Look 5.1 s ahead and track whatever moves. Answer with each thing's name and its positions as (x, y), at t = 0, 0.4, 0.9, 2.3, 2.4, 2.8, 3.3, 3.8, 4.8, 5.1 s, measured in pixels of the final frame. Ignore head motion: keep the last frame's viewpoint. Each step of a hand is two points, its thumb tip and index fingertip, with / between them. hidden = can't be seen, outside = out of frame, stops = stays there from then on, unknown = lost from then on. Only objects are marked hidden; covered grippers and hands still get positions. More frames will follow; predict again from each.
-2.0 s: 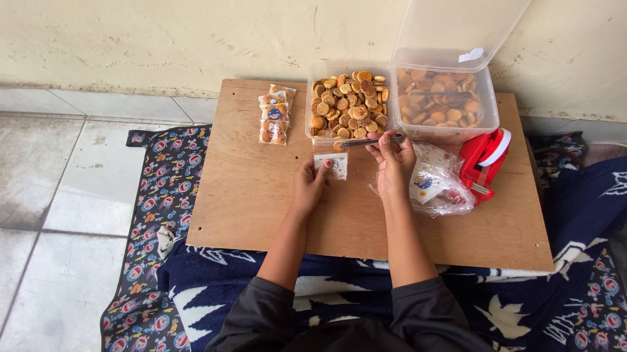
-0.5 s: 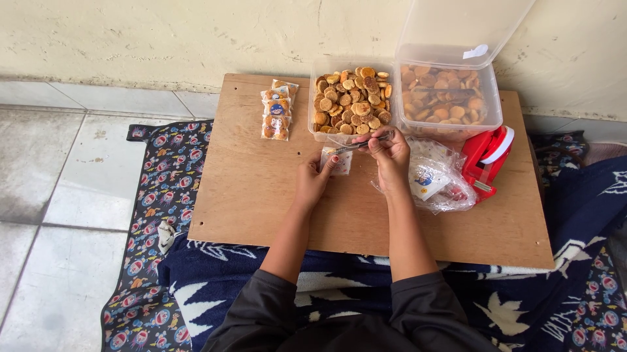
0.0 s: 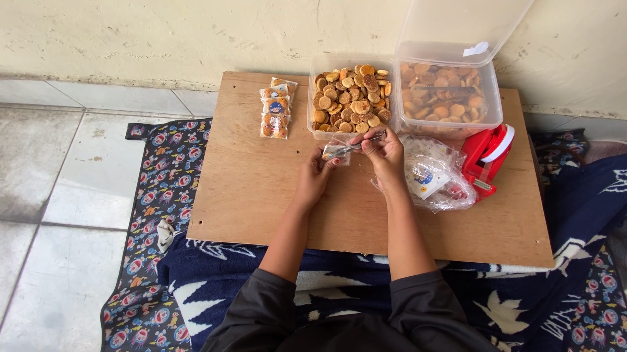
metal tongs: (357, 146) (359, 144) (356, 144) (371, 116) (372, 106) (361, 94) (360, 103) (362, 109) (373, 114) (380, 138)
small round cookie: hidden hidden hidden hidden hidden hidden hidden hidden (339, 109) (347, 130)
left hand: (336, 162)/(332, 150) (338, 160)/(333, 150) (337, 161)/(331, 146) (326, 150)/(327, 141) (329, 153)/(330, 143) (331, 153)/(330, 143) (331, 154)/(332, 143) (332, 155)/(333, 145) (335, 158)/(332, 145) (337, 161)/(335, 156)
right hand: (365, 138)/(370, 137) (372, 136)/(376, 134) (363, 140)/(369, 138) (375, 109)/(383, 108) (378, 101)/(386, 99) (355, 95)/(360, 92) (356, 101)/(356, 102) (355, 106)/(355, 108) (385, 107)/(392, 108) (399, 135)/(402, 137)

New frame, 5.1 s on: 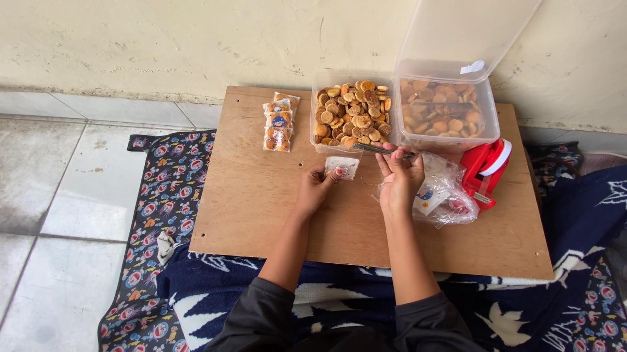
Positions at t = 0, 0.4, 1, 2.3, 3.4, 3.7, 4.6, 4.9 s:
metal tongs: (383, 151) (384, 152) (380, 158) (376, 163) (380, 114) (376, 113) (356, 130) (369, 130)
small round cookie: (350, 143) (354, 149) (350, 168) hidden hidden hidden hidden hidden
right hand: (401, 149)/(404, 150) (402, 149)/(403, 150) (393, 148)/(395, 148) (391, 150)/(391, 147) (380, 116)/(389, 110) (365, 113)/(370, 107) (356, 127)/(363, 119) (364, 127)/(368, 124)

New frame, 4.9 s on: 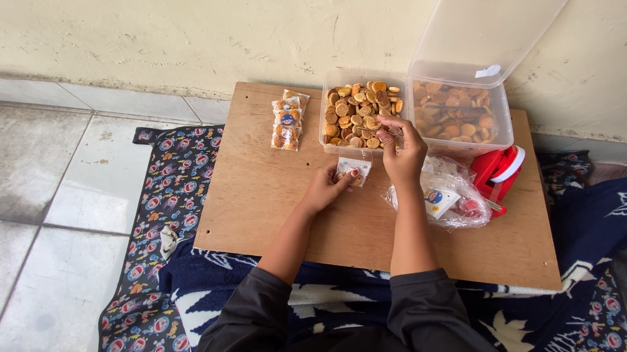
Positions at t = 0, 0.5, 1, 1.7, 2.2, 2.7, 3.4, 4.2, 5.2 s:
metal tongs: (382, 129) (379, 132) (387, 125) (393, 153) (388, 157) (386, 158) (382, 162) (384, 160) (370, 113)
small round cookie: hidden hidden (355, 116) (356, 146) (352, 155) (351, 158) (349, 170) (342, 170) hidden
left hand: (356, 173)/(352, 173) (356, 175)/(352, 171) (348, 166)/(353, 157) (349, 169)/(349, 166) (347, 166)/(346, 165) (344, 165)/(344, 165) (352, 173)/(350, 168) (350, 172)/(349, 171) (348, 165)/(348, 171)
right hand: (377, 126)/(382, 123) (371, 128)/(376, 127) (397, 121)/(401, 120) (410, 151)/(411, 151) (405, 152)/(406, 153) (401, 154)/(404, 153) (390, 157)/(393, 157) (395, 155)/(399, 156) (373, 110)/(379, 106)

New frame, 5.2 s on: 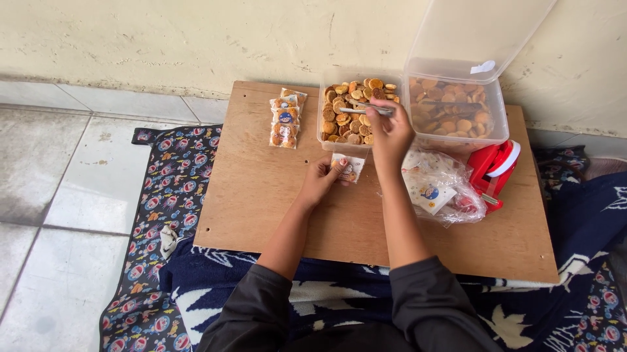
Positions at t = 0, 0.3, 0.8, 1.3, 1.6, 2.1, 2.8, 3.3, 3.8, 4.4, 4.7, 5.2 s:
metal tongs: (367, 109) (356, 112) (363, 123) (356, 127) (360, 126) (392, 144) (388, 148) (386, 151) (384, 153) (387, 152) (384, 154) (391, 138)
small round cookie: hidden hidden hidden hidden (333, 134) (358, 140) (354, 155) (353, 163) hidden hidden hidden hidden
right hand: (370, 106)/(376, 101) (356, 110)/(360, 106) (365, 116)/(373, 115) (356, 120)/(365, 119) (363, 120)/(370, 120) (408, 140)/(411, 141) (404, 142)/(402, 142) (400, 142)/(401, 141) (396, 145)/(397, 142) (404, 146)/(401, 142) (397, 149)/(396, 145) (402, 138)/(409, 136)

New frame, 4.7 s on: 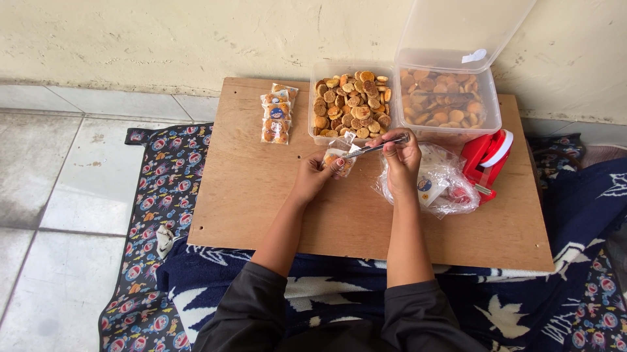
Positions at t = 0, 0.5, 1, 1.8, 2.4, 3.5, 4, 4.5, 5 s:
metal tongs: (375, 147) (381, 131) (368, 132) stops
left hand: (344, 160)/(339, 162) (339, 155)/(335, 158) (339, 156)/(336, 157) (346, 162)/(343, 161) (339, 153)/(341, 156) (338, 154)/(336, 153) (334, 153)/(328, 151) (334, 157)/(341, 161) (341, 168)/(345, 163)
right hand: (388, 141)/(387, 138) (393, 130)/(399, 128) (369, 137)/(380, 126) (349, 159)/(350, 157) (357, 154)/(358, 158) (359, 155)/(363, 159) (358, 154)/(367, 155) (362, 155)/(373, 151) (351, 161)/(361, 155)

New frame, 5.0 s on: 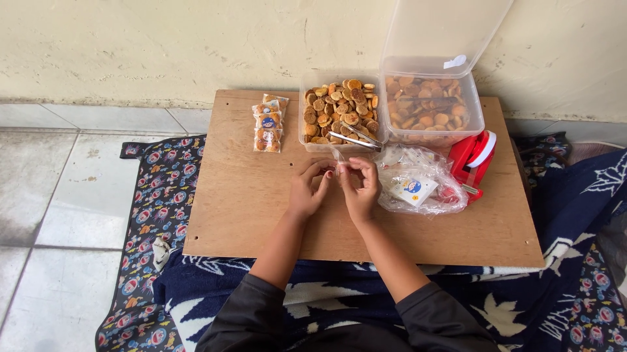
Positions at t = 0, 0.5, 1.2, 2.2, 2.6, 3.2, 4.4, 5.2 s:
small printed plastic packet: (335, 168) (334, 167) (334, 170) (335, 171) (335, 171) (334, 170) (332, 162) (325, 152)
left hand: (332, 172)/(335, 168) (327, 162)/(326, 163) (325, 163)/(328, 163) (322, 162)/(328, 157) (319, 162)/(327, 159) (317, 162)/(328, 162) (330, 168)/(335, 162) (327, 159)/(329, 142)
right hand: (341, 166)/(351, 159) (349, 157)/(355, 147) (343, 162)/(347, 163) (346, 158)/(342, 161) (345, 158)/(340, 163) (347, 157)/(342, 166) (342, 160)/(343, 156) (329, 164)/(331, 163)

